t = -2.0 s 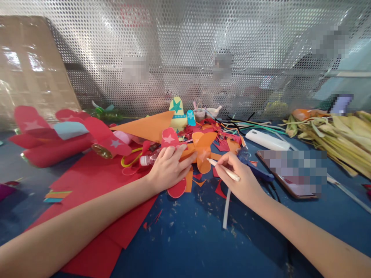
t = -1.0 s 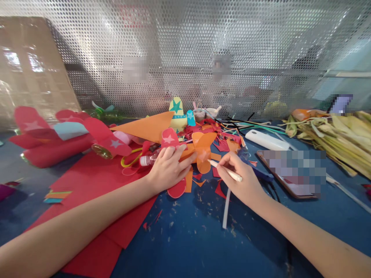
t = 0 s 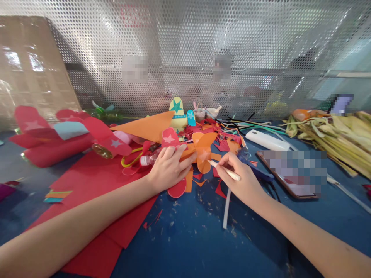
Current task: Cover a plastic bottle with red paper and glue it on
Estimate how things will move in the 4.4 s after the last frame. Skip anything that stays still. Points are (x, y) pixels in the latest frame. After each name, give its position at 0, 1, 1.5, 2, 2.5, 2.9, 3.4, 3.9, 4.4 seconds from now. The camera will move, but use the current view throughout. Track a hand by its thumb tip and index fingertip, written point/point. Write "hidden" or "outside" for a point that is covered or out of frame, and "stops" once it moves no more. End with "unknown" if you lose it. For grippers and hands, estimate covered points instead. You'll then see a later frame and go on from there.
white marker pen: (224, 170) (227, 169) (226, 167) (236, 166) (225, 185) (219, 185) (215, 197) (242, 158) (237, 150)
left hand: (190, 165)/(196, 155) (189, 165)/(195, 155) (191, 165)/(196, 155) (172, 151)/(183, 137) (194, 176)/(199, 164) (193, 187)/(205, 173) (195, 207)/(207, 183) (183, 158)/(173, 136) (175, 173)/(177, 139)
right hand: (218, 166)/(223, 169) (221, 165)/(225, 169) (219, 164)/(223, 167) (231, 161)/(231, 164) (220, 176)/(223, 186) (210, 180)/(216, 189) (203, 193)/(209, 202) (239, 156)/(238, 155) (230, 153)/(230, 152)

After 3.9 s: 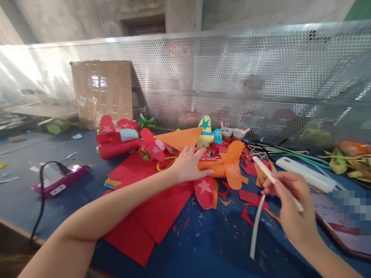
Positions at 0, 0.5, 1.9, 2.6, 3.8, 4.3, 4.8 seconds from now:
white marker pen: (277, 183) (273, 173) (260, 181) (255, 181) hidden hidden (257, 181)
orange bottle airplane with red wings: (209, 168) (211, 170) (157, 127) (163, 126) stops
green plastic bottle: (147, 124) (147, 124) (147, 124) (147, 124) (147, 124) (143, 123) (159, 107)
left hand: (212, 172)/(204, 150) (202, 183)/(207, 153) (170, 150)/(173, 136) (166, 128)/(164, 127) (153, 128)/(152, 125) (156, 124)/(154, 119) (164, 113)/(154, 99)
right hand: (274, 180)/(272, 179) (263, 176)/(262, 174) (255, 183)/(252, 181) (249, 184)/(249, 181) unknown

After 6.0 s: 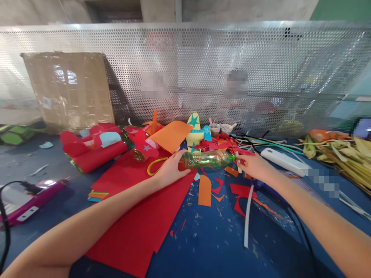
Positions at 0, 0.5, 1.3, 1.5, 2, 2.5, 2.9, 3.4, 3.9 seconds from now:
red paper sheet: (147, 207) (147, 207) (151, 203) (152, 203) (178, 214) (208, 233) (209, 228) (217, 237) (224, 240)
left hand: (189, 170)/(188, 152) (183, 168)/(182, 160) (162, 170)/(161, 159) (161, 168)/(160, 158) (162, 172)/(164, 159) (187, 193)/(190, 181) (184, 181)/(188, 168) (189, 188)/(192, 181) (192, 200)/(197, 186)
right hand: (238, 162)/(236, 161) (231, 170)/(228, 155) (161, 251)/(155, 208) (159, 258)/(158, 216) (230, 248)/(211, 240) (256, 252)/(237, 230) (254, 243)/(235, 238) (258, 262)/(247, 251) (269, 247)/(251, 225)

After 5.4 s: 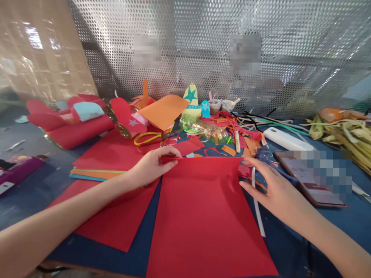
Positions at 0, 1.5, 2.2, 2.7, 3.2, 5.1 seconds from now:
red paper sheet: (208, 215) (199, 196) (205, 184) (196, 164) (180, 130) (167, 122)
left hand: (178, 160)/(178, 161) (177, 150)/(171, 149) (178, 154)/(181, 153) (178, 156)/(180, 155) (162, 137)/(163, 135) (145, 128)/(149, 125)
right hand: (244, 179)/(243, 158) (241, 174)/(241, 175) (244, 173)/(241, 178) (271, 154)/(262, 162) (270, 153)/(271, 159) unknown

